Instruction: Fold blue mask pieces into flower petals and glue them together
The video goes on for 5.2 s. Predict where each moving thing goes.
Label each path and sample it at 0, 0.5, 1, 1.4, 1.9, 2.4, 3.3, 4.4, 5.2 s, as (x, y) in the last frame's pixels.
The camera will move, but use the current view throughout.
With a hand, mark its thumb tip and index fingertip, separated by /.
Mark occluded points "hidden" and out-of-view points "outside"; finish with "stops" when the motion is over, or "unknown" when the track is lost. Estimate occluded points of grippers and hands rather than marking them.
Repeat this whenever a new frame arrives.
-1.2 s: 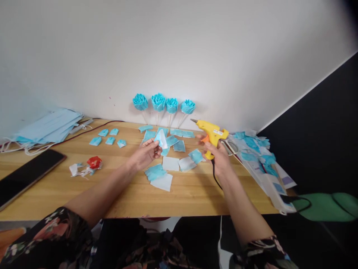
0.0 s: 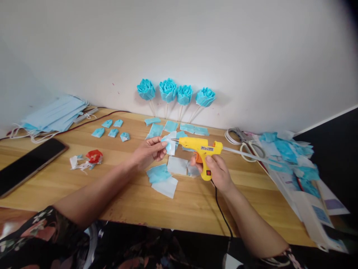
yellow hot glue gun: (202, 149) (200, 149) (200, 149) (199, 151) (202, 149) (200, 151) (199, 153) (244, 160) (250, 170)
right hand: (205, 155)/(191, 164) (203, 155)/(194, 167) (202, 154)/(193, 164) (201, 157)/(192, 165) (207, 156)/(193, 164) (202, 157)/(192, 167) (199, 160)/(192, 168) (238, 152)/(233, 161) (212, 151)/(206, 147)

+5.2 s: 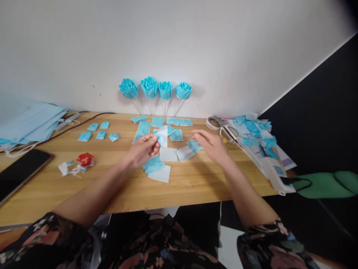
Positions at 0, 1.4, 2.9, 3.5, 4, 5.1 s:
yellow hot glue gun: (225, 140) (225, 140) (220, 143) (217, 143) stops
left hand: (161, 135)/(154, 142) (166, 142)/(162, 141) (161, 140)/(154, 142) (164, 140)/(157, 144) (165, 141)/(158, 144) (162, 136)/(158, 145)
right hand: (195, 135)/(190, 134) (165, 143)/(170, 145) (228, 156)/(229, 142) (176, 140)/(172, 127) (163, 141)/(162, 131) (166, 144)/(164, 131)

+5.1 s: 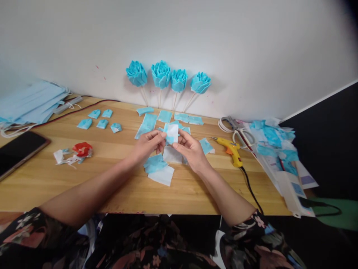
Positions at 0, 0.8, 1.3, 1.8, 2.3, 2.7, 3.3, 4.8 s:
folded blue and white mask piece: (172, 134) (174, 144) (177, 149) (171, 148) (171, 147) (172, 144) (175, 146) (174, 140)
left hand: (169, 135)/(163, 144) (175, 152)/(166, 153) (175, 147)/(170, 155) (171, 142)/(168, 149) (173, 140)/(169, 147) (171, 139)/(169, 145) (174, 144)/(169, 150) (172, 141)/(169, 145)
right hand: (173, 143)/(172, 128) (184, 138)/(177, 129) (179, 140)/(176, 140) (178, 143)/(175, 145) (178, 144)/(173, 145) (181, 138)/(176, 127) (175, 146)/(172, 131) (174, 145)/(180, 148)

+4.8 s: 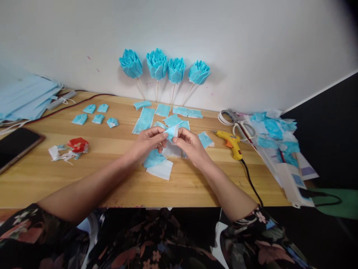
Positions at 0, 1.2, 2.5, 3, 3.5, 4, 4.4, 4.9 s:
left hand: (170, 134)/(167, 138) (171, 137)/(165, 144) (175, 141)/(169, 142) (171, 140)/(167, 141) (169, 137)/(165, 138) (172, 140)/(168, 142) (172, 139)/(166, 140) (168, 135)/(165, 138)

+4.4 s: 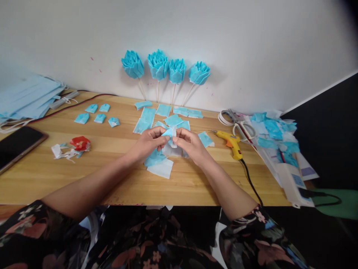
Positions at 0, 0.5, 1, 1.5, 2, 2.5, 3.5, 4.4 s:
folded blue and white mask piece: (171, 134) (174, 135) (174, 134) (171, 135) (171, 136) (172, 139) (165, 129) (169, 132)
left hand: (172, 138)/(167, 139) (169, 134)/(166, 137) (168, 130)/(165, 136) (173, 139)/(167, 141) (172, 142)/(165, 143) (172, 143)/(167, 144) (166, 131)/(160, 134) (170, 135)/(164, 138)
right hand: (172, 138)/(178, 142) (175, 136)/(181, 139) (175, 136)/(183, 140) (171, 139)/(179, 142) (173, 136)/(170, 124) (177, 133)/(174, 121) (194, 119)/(192, 133) (169, 140)/(175, 145)

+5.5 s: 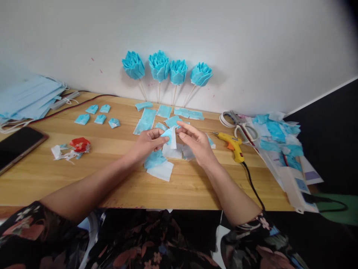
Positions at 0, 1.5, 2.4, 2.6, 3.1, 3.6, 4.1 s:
folded blue and white mask piece: (170, 137) (175, 138) (176, 143) (176, 143) (174, 139) (174, 138) (173, 136)
right hand: (179, 133)/(176, 124) (173, 138)/(171, 123) (174, 137)/(174, 123) (179, 132)/(176, 121) (173, 139)/(172, 122) (174, 139)/(174, 119) (178, 133)/(176, 118)

